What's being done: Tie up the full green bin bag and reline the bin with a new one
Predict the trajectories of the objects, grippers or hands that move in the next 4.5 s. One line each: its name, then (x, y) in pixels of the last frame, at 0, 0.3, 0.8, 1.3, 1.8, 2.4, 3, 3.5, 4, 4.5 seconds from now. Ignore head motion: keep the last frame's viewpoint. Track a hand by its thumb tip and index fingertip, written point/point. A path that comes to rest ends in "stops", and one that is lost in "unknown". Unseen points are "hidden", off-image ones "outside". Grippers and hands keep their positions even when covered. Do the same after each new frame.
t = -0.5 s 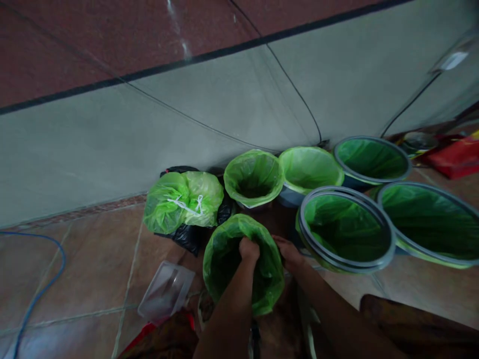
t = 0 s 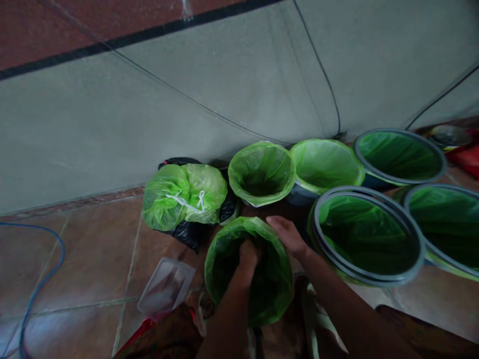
green bin liner: (249, 270) (250, 271) (251, 274) (250, 275) (253, 275) (246, 251) (243, 264) (246, 265) (246, 264) (249, 274)
small dark blue bin: (249, 273) (250, 276) (251, 278) (250, 279) (252, 278) (246, 257) (243, 272) (245, 270) (245, 269) (249, 278)
left hand: (259, 248)/(255, 244) (235, 227)/(231, 220) (228, 235)/(232, 235) (229, 223)/(232, 220) (235, 230)/(234, 228) (211, 242)/(210, 242) (201, 255)/(191, 253) (244, 216)/(246, 214) (237, 220)/(238, 219) (209, 257)/(207, 256)
right hand: (269, 220)/(266, 224) (259, 223)/(259, 224) (267, 222)/(265, 221) (253, 218)/(250, 218) (254, 230)/(252, 228) (266, 234)/(272, 211) (266, 211)/(262, 218) (255, 221)/(252, 219) (266, 232)/(262, 225) (274, 225)/(278, 216)

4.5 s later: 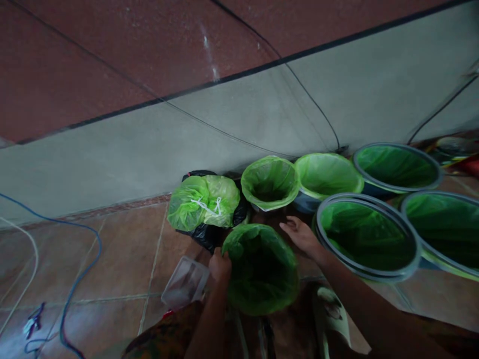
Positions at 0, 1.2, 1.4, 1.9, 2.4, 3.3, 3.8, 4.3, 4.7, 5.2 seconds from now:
green bin liner: (260, 269) (268, 258) (268, 258) (268, 258) (260, 268) (260, 268) (260, 268) (261, 267) (260, 270) (255, 253)
small dark blue bin: (260, 272) (268, 262) (268, 261) (268, 261) (261, 270) (260, 271) (261, 271) (261, 270) (260, 275) (255, 257)
left hand: (225, 253)/(223, 252) (243, 226)/(243, 224) (246, 225)/(244, 216) (247, 223)/(245, 225) (223, 254)/(219, 254) (236, 233)/(242, 232) (247, 219)/(249, 221) (242, 233)/(243, 227) (230, 250)/(221, 245) (224, 257)/(225, 254)
right hand: (281, 225)/(285, 218) (271, 224)/(269, 223) (264, 217)/(260, 215) (265, 221)/(269, 221) (278, 219)/(277, 217) (279, 239)/(278, 243) (274, 224)/(271, 223) (271, 236)/(271, 229) unknown

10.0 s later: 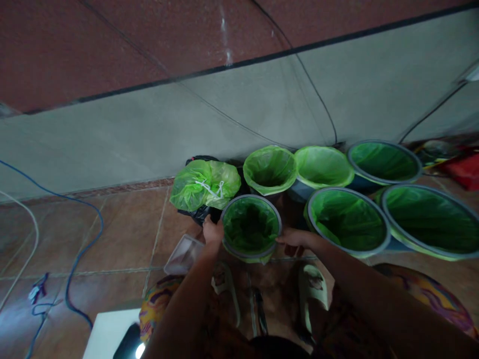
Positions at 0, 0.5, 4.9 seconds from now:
green bin liner: (251, 228) (251, 227) (261, 227)
small dark blue bin: (251, 233) (250, 232) (262, 230)
grey bin rim ring: (251, 226) (249, 227) (266, 232)
left hand: (219, 220)/(210, 216) (260, 261)/(266, 256) (238, 244)/(232, 224)
right hand: (277, 239)/(281, 245) (278, 221)/(273, 230) unknown

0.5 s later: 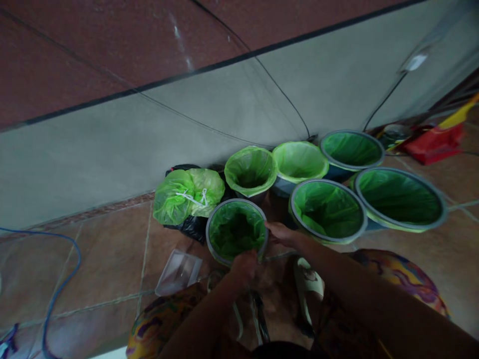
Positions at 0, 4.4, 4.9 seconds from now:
green bin liner: (237, 233) (247, 231) (246, 231)
small dark blue bin: (237, 238) (249, 234) (248, 234)
grey bin rim ring: (237, 232) (254, 235) (254, 234)
left hand: (253, 266)/(258, 259) (228, 252)/(220, 232) (227, 252)/(220, 232)

